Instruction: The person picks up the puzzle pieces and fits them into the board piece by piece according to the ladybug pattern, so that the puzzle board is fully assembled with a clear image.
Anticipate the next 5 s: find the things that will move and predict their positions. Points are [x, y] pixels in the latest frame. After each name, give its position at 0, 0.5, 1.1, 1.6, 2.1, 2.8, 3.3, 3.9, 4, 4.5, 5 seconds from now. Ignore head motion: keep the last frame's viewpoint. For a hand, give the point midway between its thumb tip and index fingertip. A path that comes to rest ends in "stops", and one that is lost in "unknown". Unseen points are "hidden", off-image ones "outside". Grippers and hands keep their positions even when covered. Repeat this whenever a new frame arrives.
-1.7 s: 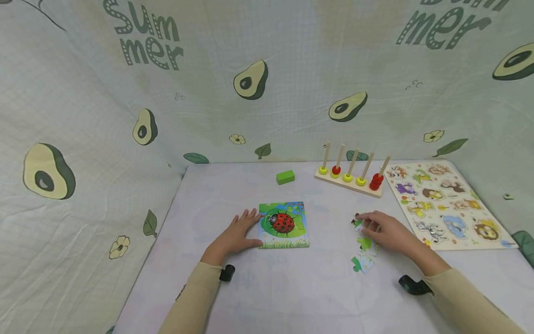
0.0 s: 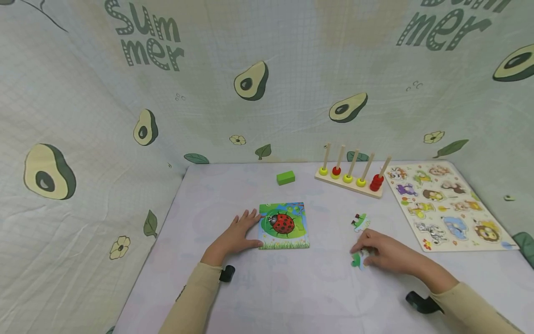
puzzle piece with dark green leaf edge: [359, 260] [355, 249] [351, 238] [344, 234] [336, 233] [320, 231] [305, 230] [288, 230] [286, 230] [275, 233] [269, 236]
right hand: [360, 262] [359, 248] [355, 238] [349, 234] [342, 232] [324, 231] [309, 230] [292, 231] [290, 231] [280, 234] [272, 237]

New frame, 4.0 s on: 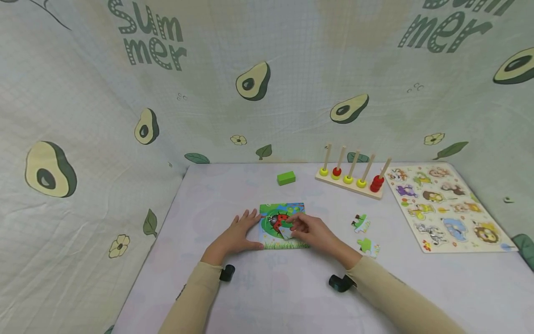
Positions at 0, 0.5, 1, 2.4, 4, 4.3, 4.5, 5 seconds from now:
puzzle piece with dark green leaf edge: [286, 230] [276, 233] [270, 236] stops
right hand: [291, 231] [280, 234] [273, 237] [267, 238] [267, 238] [269, 236] [273, 233] [289, 229]

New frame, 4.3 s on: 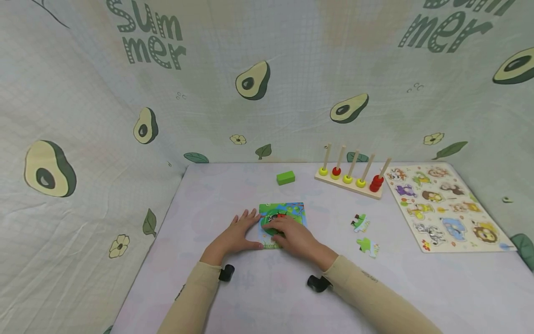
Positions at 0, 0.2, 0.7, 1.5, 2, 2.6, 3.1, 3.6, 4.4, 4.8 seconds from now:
right hand: [269, 236] [273, 232] [289, 228] [326, 226] [350, 223] [363, 223] [366, 224] [371, 221] [368, 221] [364, 221]

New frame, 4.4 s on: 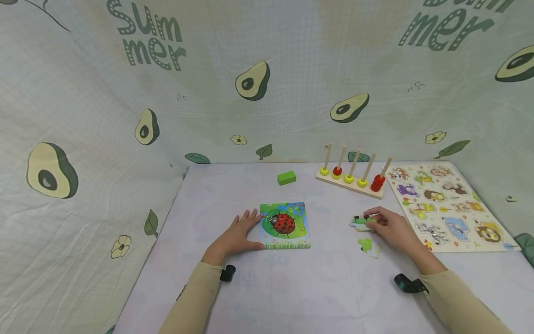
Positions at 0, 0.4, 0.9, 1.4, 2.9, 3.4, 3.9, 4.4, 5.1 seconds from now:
green puzzle piece with red and black tabs: [361, 223] [354, 224] [346, 224] [337, 224] [293, 235] [285, 237] stops
right hand: [370, 221] [366, 220] [355, 222] [346, 223] [299, 235] [289, 237] [287, 238] [284, 241] [283, 242]

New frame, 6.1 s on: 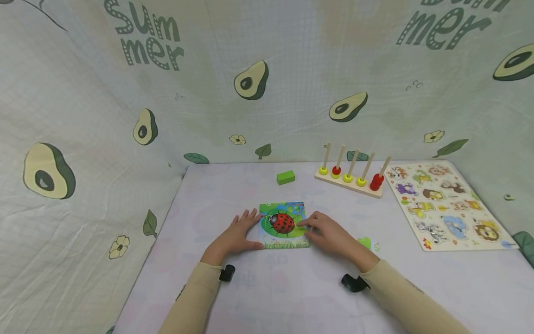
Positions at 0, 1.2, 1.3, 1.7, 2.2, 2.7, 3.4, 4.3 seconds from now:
light green and white puzzle piece: [368, 245] [368, 245] [368, 245] [366, 245] [368, 241] [367, 233] [359, 230] [340, 230]
right hand: [304, 234] [363, 240] [365, 243] [367, 247] [369, 242] [372, 234] [367, 229] [347, 231]

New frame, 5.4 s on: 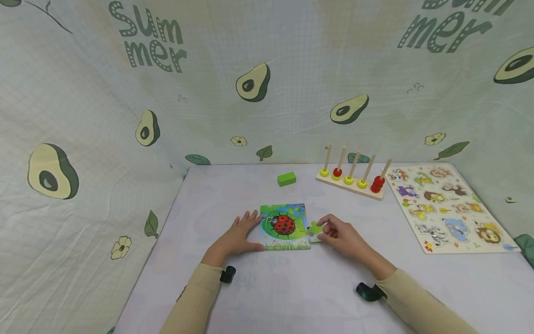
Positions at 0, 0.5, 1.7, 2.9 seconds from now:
light green and white puzzle piece: [315, 232] [301, 237] stops
right hand: [321, 234] [308, 238] [300, 241] [302, 242]

